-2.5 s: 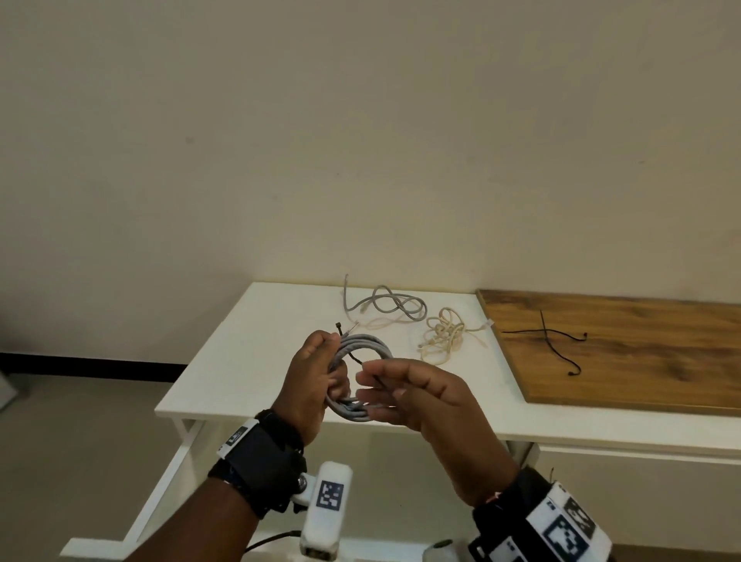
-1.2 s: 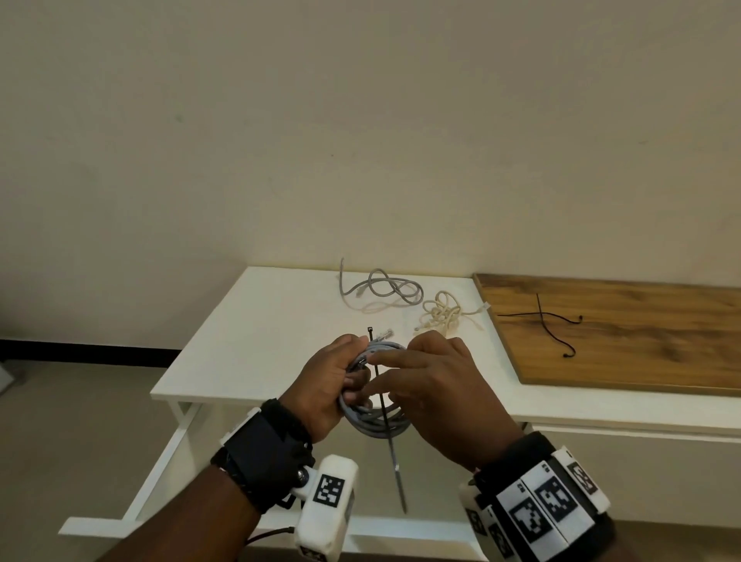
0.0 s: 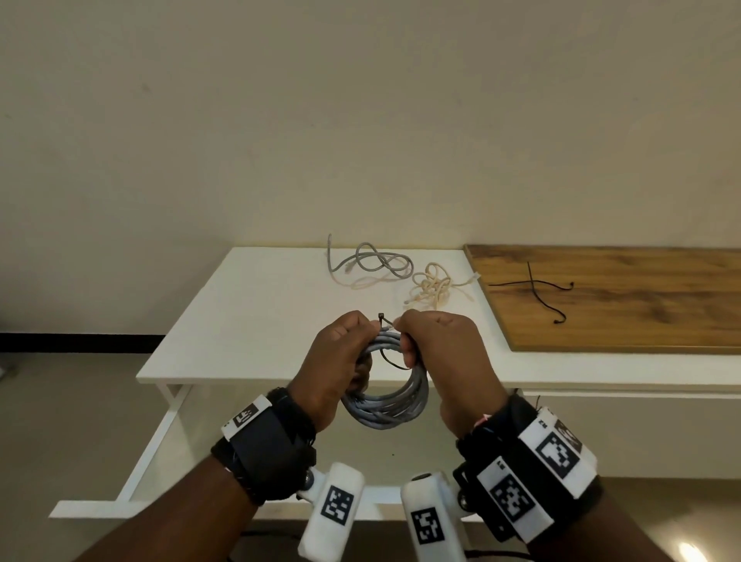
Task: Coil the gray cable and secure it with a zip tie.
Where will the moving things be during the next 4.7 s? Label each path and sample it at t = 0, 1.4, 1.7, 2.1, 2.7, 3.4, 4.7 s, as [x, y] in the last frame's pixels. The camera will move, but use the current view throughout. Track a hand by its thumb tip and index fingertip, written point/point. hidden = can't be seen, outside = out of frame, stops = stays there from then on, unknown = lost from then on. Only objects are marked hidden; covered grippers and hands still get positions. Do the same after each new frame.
coiled gray cable: [386, 380] [386, 376] [387, 376] [387, 379] [389, 379] [397, 394] [405, 394]
black zip tie: [388, 342] [391, 330] [394, 329] [390, 330] [392, 326] [415, 351] [434, 317]
left hand: [372, 325]/[368, 345] [380, 322]/[367, 344] [380, 323]/[372, 345] [375, 322]/[363, 347] [386, 328]/[376, 351] [404, 350]/[397, 361] [411, 332]/[409, 355]
right hand: [402, 325]/[408, 354] [405, 321]/[407, 349] [408, 320]/[408, 345] [410, 321]/[413, 349] [400, 320]/[397, 344] [416, 335]/[414, 340] [470, 262]/[470, 272]

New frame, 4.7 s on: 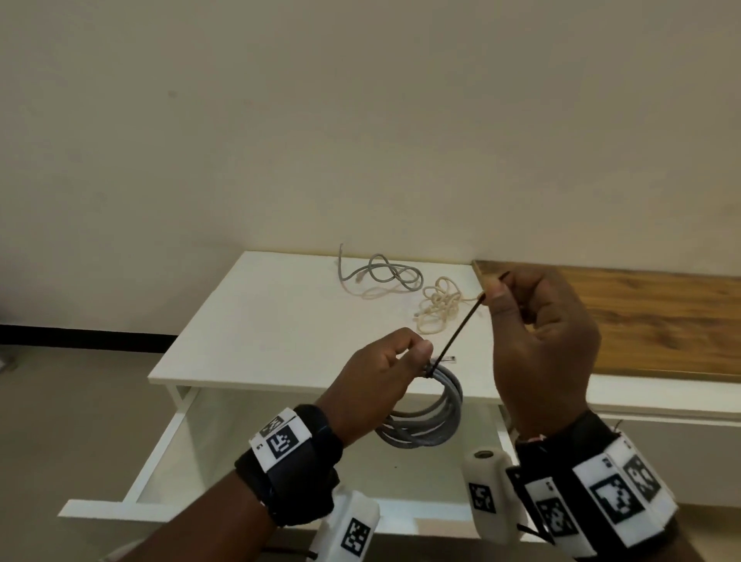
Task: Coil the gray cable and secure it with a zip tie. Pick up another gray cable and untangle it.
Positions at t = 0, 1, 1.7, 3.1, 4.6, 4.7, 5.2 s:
coiled gray cable: [421, 407] [426, 409] [406, 408] [300, 504] hidden hidden hidden
black zip tie: [456, 333] [465, 331] [396, 323] [300, 441] hidden hidden hidden
short gray ethernet cable: [381, 272] [381, 272] [381, 272] [381, 272] [381, 272] [365, 274] [352, 286]
left hand: [429, 346]/[426, 368] [437, 380]/[417, 388] [393, 332]/[410, 380] [229, 315]/[240, 328] [324, 316]/[331, 328] [318, 309]/[326, 321] [301, 300]/[296, 289]
right hand: [494, 281]/[494, 292] [503, 277]/[502, 288] [402, 368]/[410, 363] [304, 462]/[317, 469] [370, 286]/[380, 239] [365, 293]/[371, 245] [328, 277]/[348, 278]

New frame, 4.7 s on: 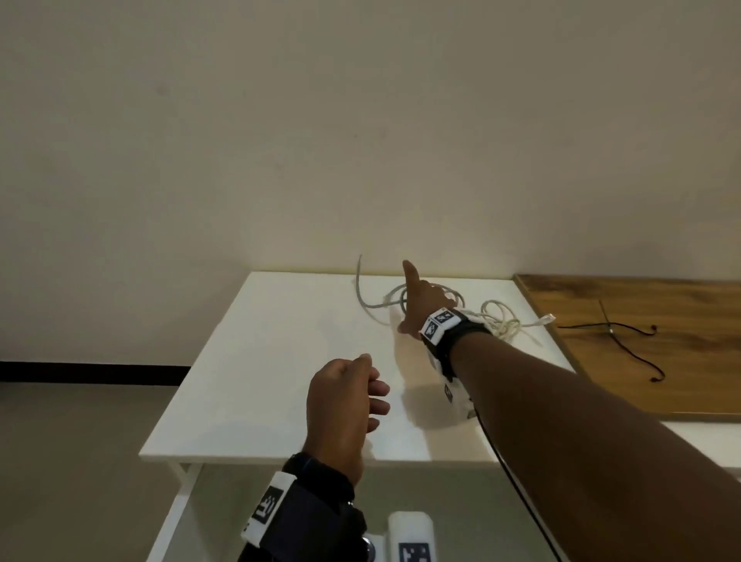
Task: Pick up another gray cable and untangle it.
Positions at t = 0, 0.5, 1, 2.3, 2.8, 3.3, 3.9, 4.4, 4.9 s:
short gray ethernet cable: [399, 298] [409, 329] [531, 490] [453, 395] [446, 501] [452, 517] outside [462, 486] [486, 561]
left hand: [365, 360]/[376, 376] [345, 352]/[337, 337] [459, 429]/[466, 402] [304, 381]/[307, 391] [386, 347]/[378, 414] [349, 353]/[380, 389] [510, 432]/[495, 436] [305, 369]/[327, 385] [239, 373]/[247, 370]
right hand: [404, 322]/[408, 264] [382, 321]/[407, 320] [592, 395]/[547, 410] [676, 355]/[704, 334] [540, 405]/[528, 385] [488, 488]/[448, 402] [520, 420]/[514, 422] [533, 429]/[508, 435] [648, 359]/[624, 364]

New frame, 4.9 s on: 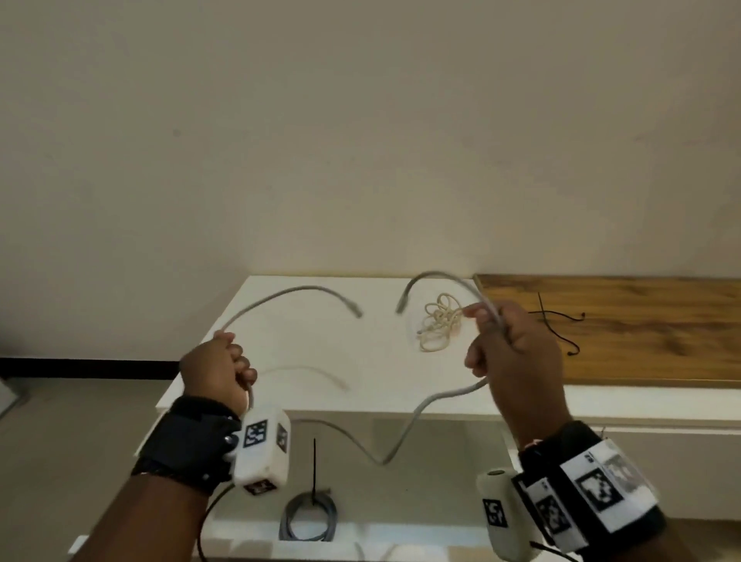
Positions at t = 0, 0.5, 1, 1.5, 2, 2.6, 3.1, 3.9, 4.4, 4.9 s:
short gray ethernet cable: [384, 452] [428, 343] [409, 414] [427, 365] [466, 325] [627, 396] [520, 139] [493, 192] [521, 203] outside
left hand: [227, 340]/[231, 335] [233, 294]/[259, 297] [382, 319]/[398, 310] [359, 314]/[373, 350] [369, 326]/[386, 321] [481, 198]/[481, 234] [146, 100]/[157, 122] [81, 287]/[108, 288] outside/[594, 45] outside
right hand: [483, 311]/[467, 315] [734, 392]/[714, 391] [535, 306]/[541, 332] [437, 297]/[446, 310] [479, 262]/[485, 277] [510, 207]/[493, 248] [646, 150]/[643, 199] outside outside [634, 46]/[605, 90]

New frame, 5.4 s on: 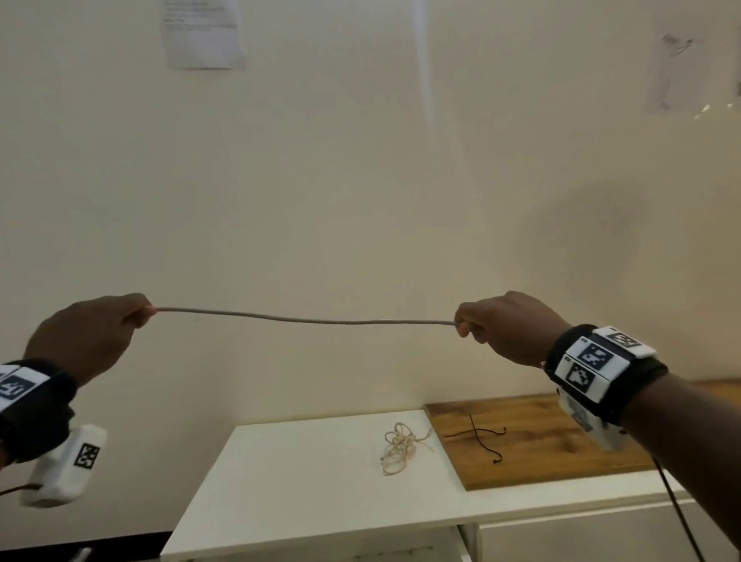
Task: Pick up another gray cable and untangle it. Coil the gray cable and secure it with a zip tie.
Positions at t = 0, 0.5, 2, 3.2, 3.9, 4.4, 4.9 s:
short gray ethernet cable: [307, 320] [373, 305] [425, 411] [323, 504] [356, 497] [363, 472] [311, 484]
left hand: [135, 305]/[130, 325] [242, 349]/[247, 352] [372, 379]/[386, 388] [287, 432]/[302, 430] [333, 465]/[343, 481] [351, 459]/[345, 485] [276, 429]/[298, 413]
right hand: [474, 320]/[459, 330] [534, 253]/[526, 259] [414, 392]/[410, 398] [344, 534]/[327, 507] [360, 490]/[367, 485] [389, 451]/[371, 433] [353, 542]/[336, 513]

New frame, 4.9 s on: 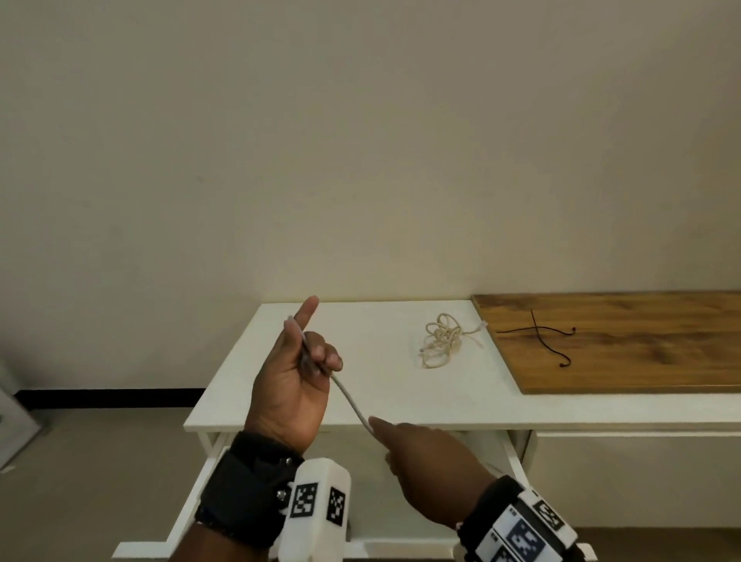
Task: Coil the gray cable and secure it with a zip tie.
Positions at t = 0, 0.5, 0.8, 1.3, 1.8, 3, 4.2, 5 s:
short gray ethernet cable: [339, 387] [359, 384] [390, 397] [398, 382] [309, 375] [357, 365] [345, 374] [394, 374]
left hand: [290, 320]/[320, 300] [357, 352]/[379, 362] [394, 375]/[393, 419] [373, 346]/[364, 377] [283, 328]/[316, 322] [325, 328]/[359, 342] [331, 332]/[349, 345] [383, 357]/[408, 380]
right hand: [392, 455]/[370, 418] [381, 407]/[392, 415] [398, 390]/[413, 389] [424, 360]/[422, 379] [354, 446]/[340, 429] [394, 417]/[386, 355] [369, 429]/[370, 422] [390, 390]/[391, 411]

